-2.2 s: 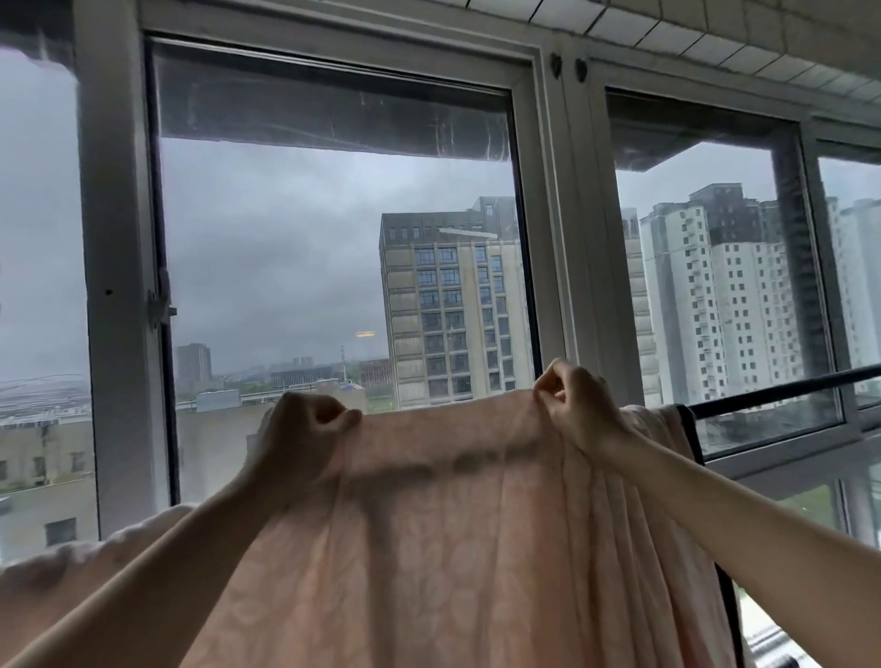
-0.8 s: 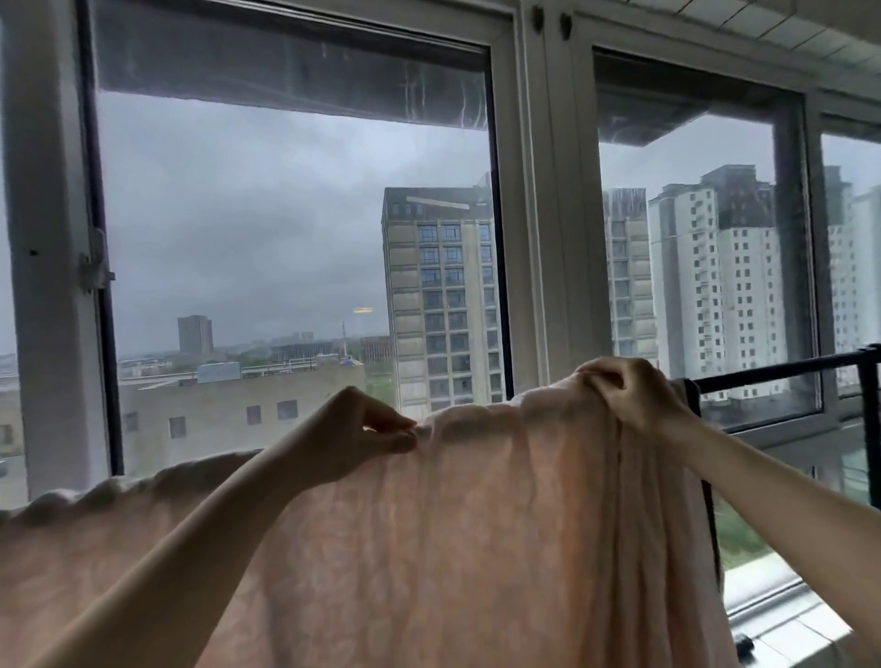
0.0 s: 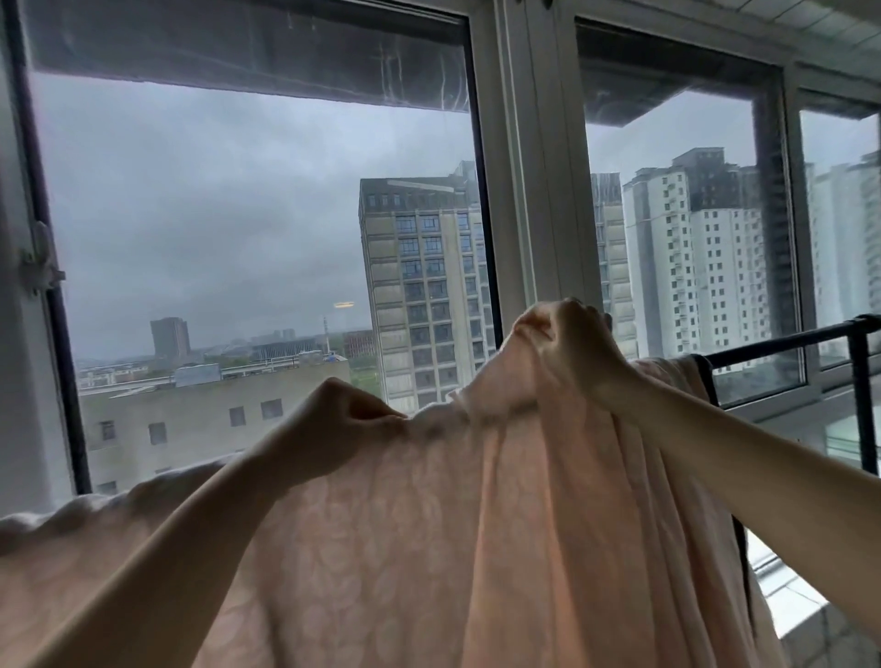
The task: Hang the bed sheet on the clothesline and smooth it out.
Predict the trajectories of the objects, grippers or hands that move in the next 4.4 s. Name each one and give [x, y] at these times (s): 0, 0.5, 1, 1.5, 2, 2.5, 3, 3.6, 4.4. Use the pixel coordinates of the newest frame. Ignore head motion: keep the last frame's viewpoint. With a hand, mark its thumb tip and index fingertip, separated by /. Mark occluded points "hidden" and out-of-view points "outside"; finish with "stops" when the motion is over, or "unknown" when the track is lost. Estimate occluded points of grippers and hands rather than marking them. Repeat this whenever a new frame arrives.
pink bed sheet with dark trim: [385, 558] [404, 573] [496, 547] [503, 544] [510, 542] [551, 565] [577, 562] [577, 529] [658, 522]
left hand: [415, 421]/[411, 430] [407, 416]/[381, 442] [563, 404]/[548, 400] [527, 392]/[511, 410] [513, 387]/[515, 407] [544, 377]/[539, 388] [575, 380]/[569, 374] [587, 378]/[584, 383] [689, 369]/[680, 373]
right hand: [520, 330]/[512, 328] [548, 380]/[551, 396] [620, 406]/[585, 389] [600, 394]/[580, 381] [675, 351]/[660, 358] [641, 377]/[631, 374] [701, 359]/[687, 355] [705, 376]/[700, 362] [726, 358]/[724, 354]

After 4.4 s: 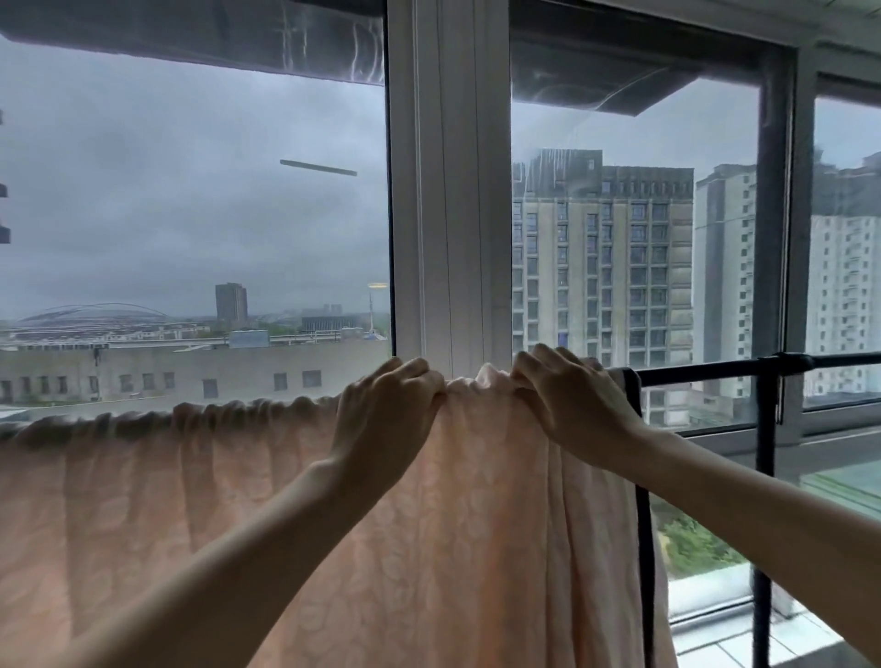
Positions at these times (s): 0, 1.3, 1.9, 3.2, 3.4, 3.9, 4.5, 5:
pink bed sheet with dark trim: [344, 558] [373, 565] [383, 566] [431, 512] [429, 510] [472, 504] [510, 482] [569, 494]
left hand: [447, 393]/[440, 396] [390, 399]/[387, 403] [442, 377]/[444, 369] [490, 333]/[486, 340] [489, 359]/[495, 360] [550, 376]/[549, 379] [542, 362]/[540, 370] [629, 376]/[639, 372]
right hand: [514, 385]/[517, 380] [515, 382]/[511, 383] [546, 368]/[541, 372] [612, 319]/[601, 327] [617, 355]/[609, 361] [588, 373]/[579, 378] [649, 357]/[656, 373] [713, 368]/[707, 353]

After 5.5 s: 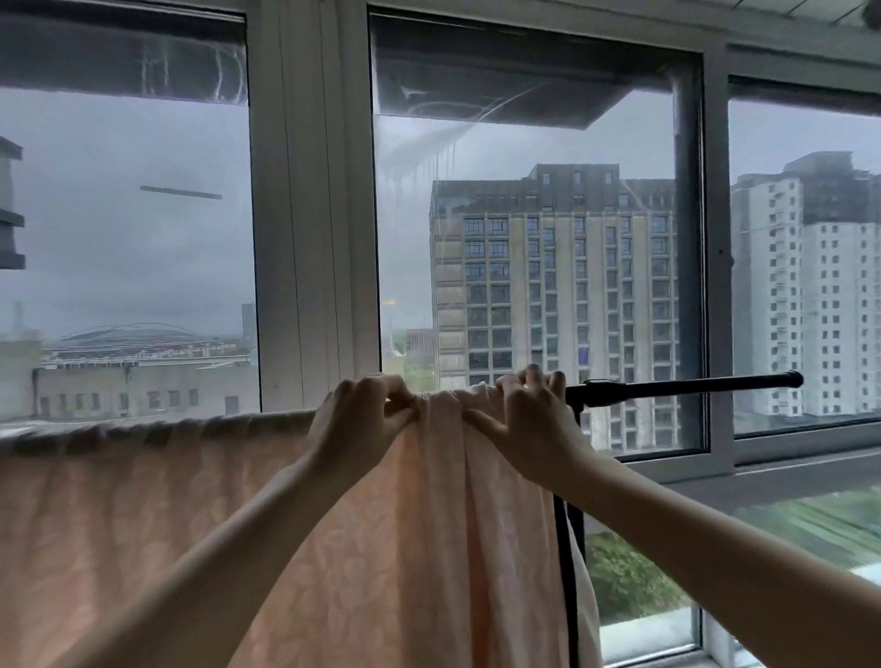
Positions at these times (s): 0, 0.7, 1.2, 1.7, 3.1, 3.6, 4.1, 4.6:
pink bed sheet with dark trim: [324, 551] [292, 557] [325, 540] [356, 533] [342, 536] [344, 539] [335, 542] [343, 541]
left hand: [420, 408]/[417, 401] [402, 401]/[393, 398] [417, 417]/[406, 406] [418, 395]/[406, 401] [432, 401]/[434, 389] [422, 391]/[419, 397] [353, 380]/[348, 391] [365, 392]/[377, 390]
right hand: [464, 408]/[501, 387] [537, 425]/[550, 408] [549, 367]/[546, 365] [581, 371]/[576, 373] [584, 393]/[559, 381] [567, 395]/[562, 387] [620, 370]/[611, 374] [639, 378]/[627, 380]

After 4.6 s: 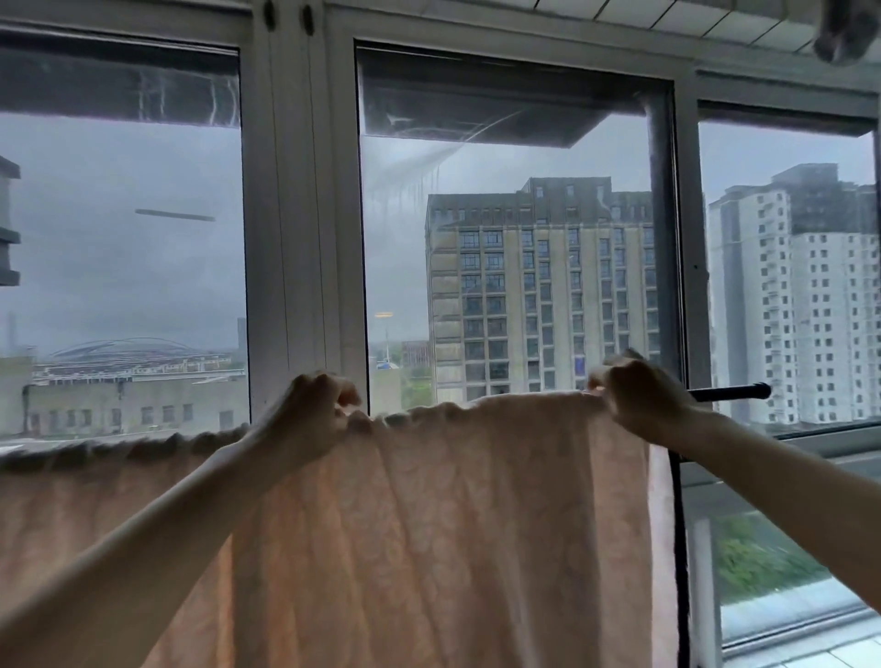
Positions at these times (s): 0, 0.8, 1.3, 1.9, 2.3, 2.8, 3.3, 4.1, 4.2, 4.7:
pink bed sheet with dark trim: [324, 551] [357, 543] [367, 549] [374, 528] [421, 514] [474, 516] [471, 530] [474, 534] [476, 532] [517, 535]
left hand: [346, 408]/[358, 406] [467, 420]/[457, 412] [453, 400]/[458, 404] [431, 390]/[430, 398] [388, 379]/[387, 386] [523, 401]/[531, 398] [442, 399]/[449, 400] [489, 387]/[493, 395] [473, 386]/[480, 394] [586, 403]/[578, 381]
right hand: [607, 391]/[596, 393] [570, 416]/[571, 401] [558, 410]/[565, 396] [577, 390]/[574, 393] [671, 374]/[665, 374] [600, 400]/[600, 401] [646, 379]/[650, 379] [616, 372]/[613, 372] [632, 371]/[631, 369] [681, 391]/[663, 389]

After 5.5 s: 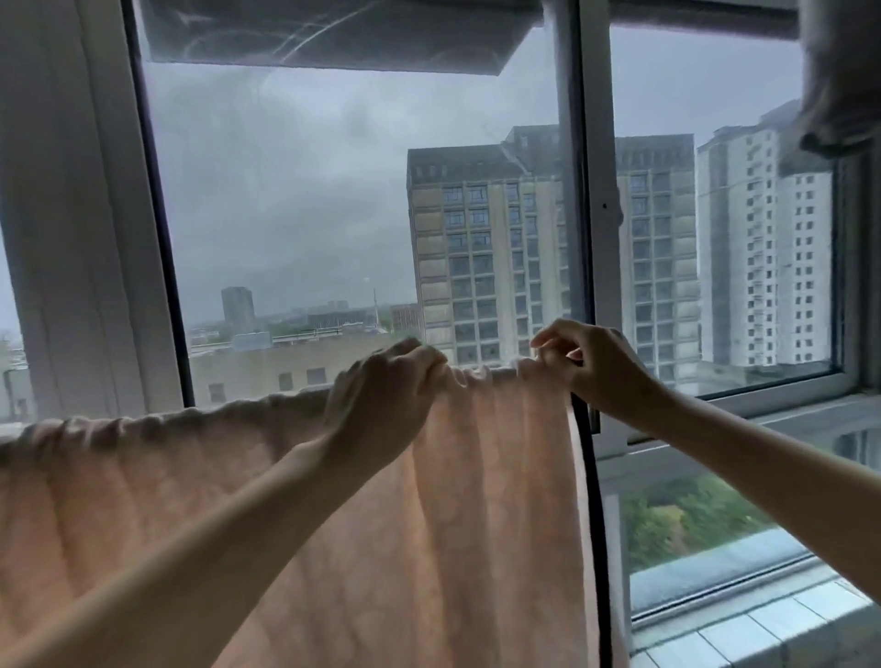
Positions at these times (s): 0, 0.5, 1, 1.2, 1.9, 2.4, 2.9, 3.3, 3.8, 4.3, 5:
pink bed sheet with dark trim: [317, 551] [394, 549] [431, 506] [450, 525] [452, 554] [472, 517] [479, 564] [457, 625] [481, 654] outside outside
left hand: [442, 360]/[445, 362] [539, 373]/[524, 370] [592, 394]/[563, 380] [615, 399]/[562, 391] [590, 375]/[574, 399] [583, 359]/[582, 359] [570, 412]/[582, 424] [578, 490]/[561, 499] [611, 595]/[579, 594] [509, 598]/[426, 596] outside
right hand: [541, 351]/[532, 349] [571, 371]/[556, 360] [581, 374]/[574, 362] [603, 395]/[578, 369] [562, 390]/[548, 386] [574, 363]/[591, 361] [578, 394]/[592, 391] [576, 504]/[576, 504] [602, 521]/[589, 534] [579, 540]/[587, 559] [557, 638]/outside

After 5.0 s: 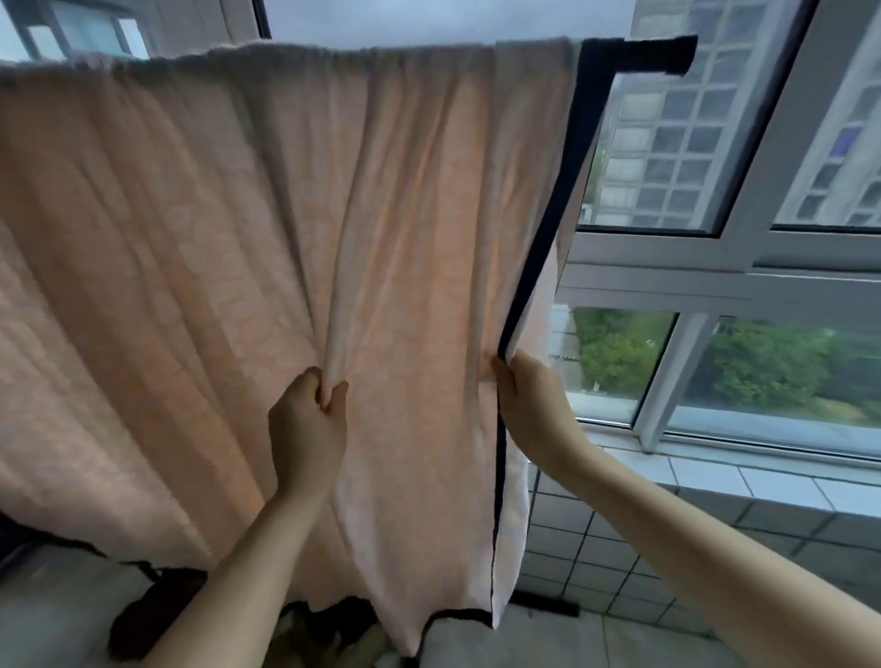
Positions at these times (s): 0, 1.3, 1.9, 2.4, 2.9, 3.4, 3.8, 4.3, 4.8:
pink bed sheet with dark trim: [255, 324] [223, 343] [271, 342] [266, 337] [235, 369] [249, 316] [190, 259] [167, 318] [156, 335]
left hand: [342, 385]/[328, 408] [352, 489]/[336, 515] [388, 546]/[380, 567] [368, 459]/[352, 488] [386, 318]/[371, 335] [388, 50]/[383, 77] [370, 101]/[353, 129] [234, 124]/[221, 121] [174, 201]/[162, 222]
right hand: [500, 353]/[507, 389] [478, 430]/[503, 468] [551, 472]/[552, 501] [534, 426]/[549, 452] [552, 301]/[574, 279] [619, 48]/[617, 57] [645, 68]/[648, 52] [408, 122]/[437, 137] [351, 202]/[358, 234]

